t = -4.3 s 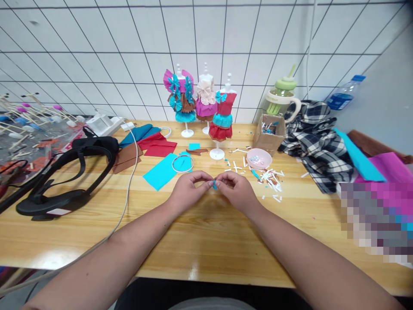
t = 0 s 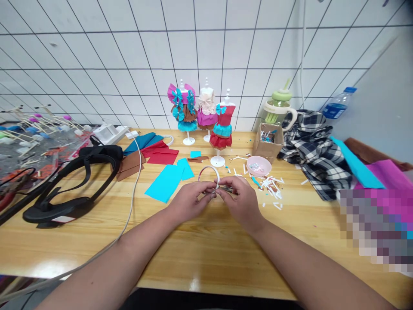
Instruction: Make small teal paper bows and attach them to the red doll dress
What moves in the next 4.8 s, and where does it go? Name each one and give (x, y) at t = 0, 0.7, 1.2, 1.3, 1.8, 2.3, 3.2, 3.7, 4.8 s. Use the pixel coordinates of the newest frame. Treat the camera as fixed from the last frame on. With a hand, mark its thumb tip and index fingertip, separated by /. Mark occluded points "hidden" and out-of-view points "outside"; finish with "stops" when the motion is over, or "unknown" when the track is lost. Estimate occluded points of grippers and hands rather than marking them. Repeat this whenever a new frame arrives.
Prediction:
thin white tape roll: (208, 180) (208, 183) (209, 181) (209, 181) (179, 163) (178, 168) (176, 176) stops
left hand: (214, 195)/(218, 189) (212, 192)/(214, 194) (211, 188)/(213, 191) (210, 188)/(212, 190) (186, 168)/(187, 172) (195, 177)/(193, 176) (214, 190)/(216, 193) (216, 192)/(220, 193) (209, 190)/(211, 194)

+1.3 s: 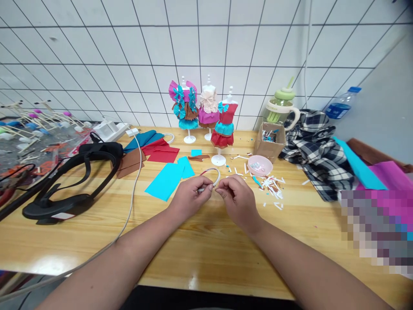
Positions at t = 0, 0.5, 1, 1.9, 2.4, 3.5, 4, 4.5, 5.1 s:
thin white tape roll: (210, 180) (180, 161) (179, 166) (177, 175) stops
short white tape strip: hidden hidden hidden (216, 187) hidden hidden hidden (214, 191) (230, 177)
left hand: (211, 187)/(213, 189) (187, 166)/(188, 171) (196, 176)/(194, 174) (215, 189)/(216, 192) (217, 191)/(221, 192) (210, 189)/(211, 193) (209, 187)/(213, 193) (211, 192)/(213, 196) (212, 190)/(216, 193)

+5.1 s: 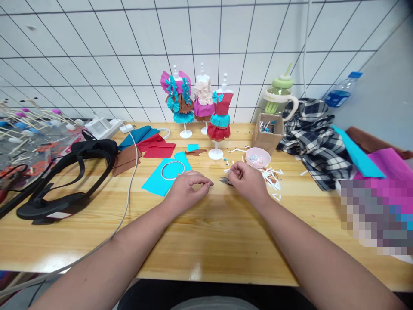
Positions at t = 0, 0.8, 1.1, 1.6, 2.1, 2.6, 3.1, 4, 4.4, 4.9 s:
black thread snips: (226, 181) (226, 181) (226, 181) (231, 182) (230, 182) (227, 179) (221, 172) stops
left hand: (209, 184)/(213, 187) (207, 182)/(211, 185) (206, 181)/(211, 184) (208, 181)/(211, 184) (208, 181)/(212, 185) (214, 186)/(215, 174) (216, 185)/(217, 184) (214, 186)/(214, 188) (211, 187)/(212, 190) (209, 181)/(211, 182)
right hand: (230, 172)/(231, 175) (227, 171)/(225, 171) (236, 165)/(234, 164) (232, 176)/(228, 176) (232, 175)/(231, 178) (228, 173)/(227, 173) (220, 179)/(218, 180) (216, 184)/(215, 183) (216, 185)/(216, 186) (240, 169)/(232, 164)

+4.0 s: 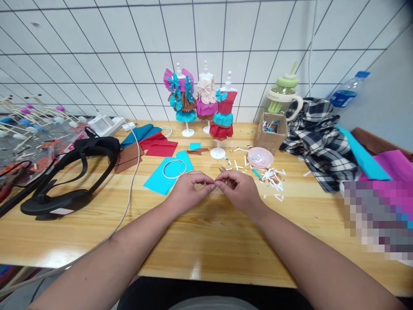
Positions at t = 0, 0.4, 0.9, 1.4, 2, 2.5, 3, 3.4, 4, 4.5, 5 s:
left hand: (216, 186)/(216, 188) (213, 186)/(214, 189) (211, 181)/(213, 181) (212, 182)/(211, 184) (213, 186)/(212, 187) (210, 189)/(207, 188) (216, 189)/(210, 191) (216, 189)/(209, 191) (217, 189)/(211, 189) stops
right hand: (218, 183)/(217, 183) (218, 184)/(218, 185) (243, 168)/(234, 163) (216, 183)/(214, 181) (222, 184)/(222, 185) (220, 177)/(220, 164) (215, 187)/(219, 163) (219, 186)/(222, 160) (219, 185)/(216, 165) stops

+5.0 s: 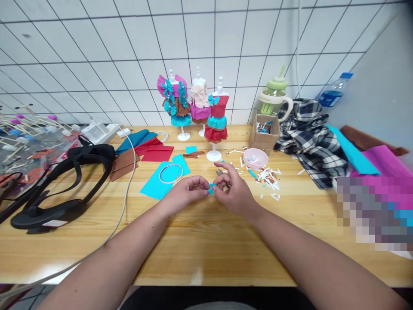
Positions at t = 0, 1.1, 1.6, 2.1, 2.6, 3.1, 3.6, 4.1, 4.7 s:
left hand: (213, 192)/(209, 191) (212, 189)/(209, 178) (209, 187)/(206, 172) (210, 190)/(207, 173) (210, 190)/(208, 175) (213, 187)/(209, 175) (213, 188)/(208, 173) (215, 186)/(212, 188) (214, 187)/(212, 186)
right hand: (215, 190)/(214, 166) (215, 184)/(215, 185) (214, 185)/(214, 185) (214, 191)/(210, 188) (214, 189)/(212, 188) (216, 186)/(214, 188) (214, 187)/(213, 188) (215, 184)/(214, 183) (215, 183)/(213, 182)

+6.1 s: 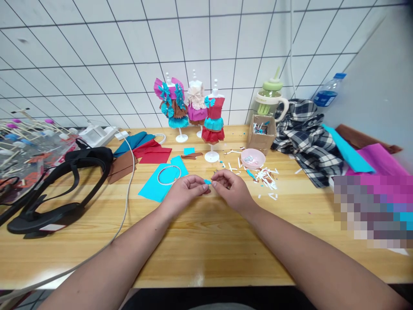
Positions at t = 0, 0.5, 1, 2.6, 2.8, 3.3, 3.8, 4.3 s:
small teal paper bow: (208, 182) (209, 185) (205, 186) (221, 146) (227, 117) (210, 122) (206, 126) (214, 117)
mini mannequin in red dress: (214, 123) (214, 123) (214, 123) (211, 127) (213, 124) (209, 136) stops
left hand: (211, 187)/(206, 187) (212, 194)/(210, 187) (205, 184)/(202, 187) (214, 153)/(216, 159) (213, 161)/(213, 171) (209, 171)/(210, 180) stops
right hand: (212, 185)/(211, 181) (213, 184)/(213, 186) (214, 188)/(209, 181) (226, 145)/(224, 148) (228, 118)/(226, 121) (216, 122)/(215, 125) (213, 123)/(213, 126) (215, 123)/(221, 122)

